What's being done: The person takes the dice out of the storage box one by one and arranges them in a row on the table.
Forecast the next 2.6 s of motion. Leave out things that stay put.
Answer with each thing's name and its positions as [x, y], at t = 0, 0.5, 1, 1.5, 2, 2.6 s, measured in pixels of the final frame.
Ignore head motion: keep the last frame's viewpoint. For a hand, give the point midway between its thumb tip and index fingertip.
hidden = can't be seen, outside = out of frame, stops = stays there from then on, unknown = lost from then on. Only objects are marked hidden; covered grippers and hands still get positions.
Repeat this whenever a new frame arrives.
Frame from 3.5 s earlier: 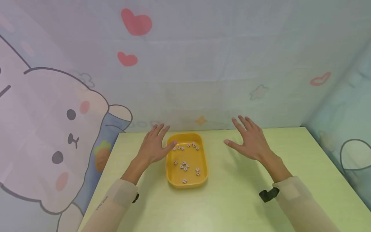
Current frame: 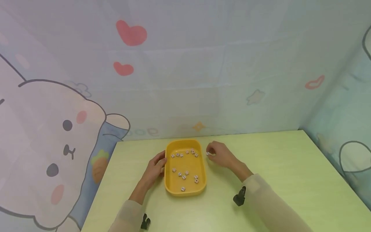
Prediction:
small white die: [208, 153] [210, 161] stops
right hand: [205, 152] [207, 158] [207, 158] [193, 153] [184, 164] [184, 167]

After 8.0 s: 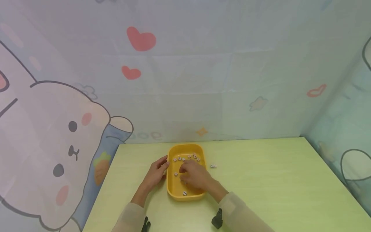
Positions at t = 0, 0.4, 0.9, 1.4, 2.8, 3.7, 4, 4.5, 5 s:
small white die: [182, 178] [182, 178] [182, 179] [182, 180] [182, 178] [180, 172] [189, 165] [213, 159] [219, 165]
right hand: [180, 171] [180, 174] [182, 174] [182, 175] [181, 174] [179, 169] [186, 162] [209, 158] [216, 162]

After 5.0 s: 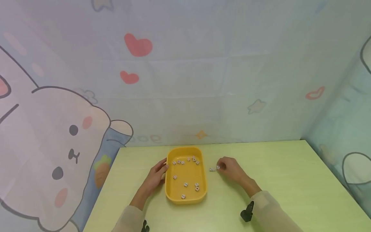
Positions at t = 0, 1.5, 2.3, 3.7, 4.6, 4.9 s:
small white die: [185, 184] [185, 184] hidden [187, 181] [220, 166] [221, 169]
right hand: [215, 165] [197, 160] [184, 176] [187, 177] [216, 164] [218, 166]

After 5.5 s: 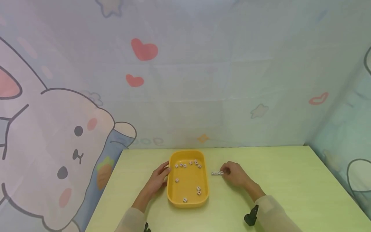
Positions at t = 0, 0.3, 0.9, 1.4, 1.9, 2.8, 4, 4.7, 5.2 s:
small white die: [198, 189] [198, 189] [198, 189] hidden hidden hidden [196, 185] [196, 172] [224, 165]
right hand: [219, 170] [219, 169] [202, 165] [194, 177] [196, 181] [196, 180] [195, 180] [195, 169] [219, 162]

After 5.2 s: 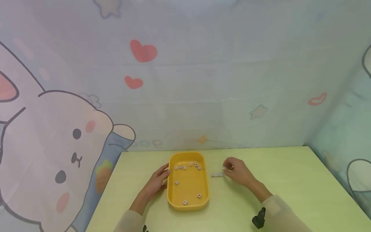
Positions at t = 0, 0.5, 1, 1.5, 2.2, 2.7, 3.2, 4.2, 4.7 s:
small white die: [199, 196] [199, 196] [199, 196] [199, 196] hidden hidden hidden [228, 169] [228, 172]
right hand: [220, 165] [222, 171] [221, 170] [202, 166] [197, 188] [197, 189] unknown

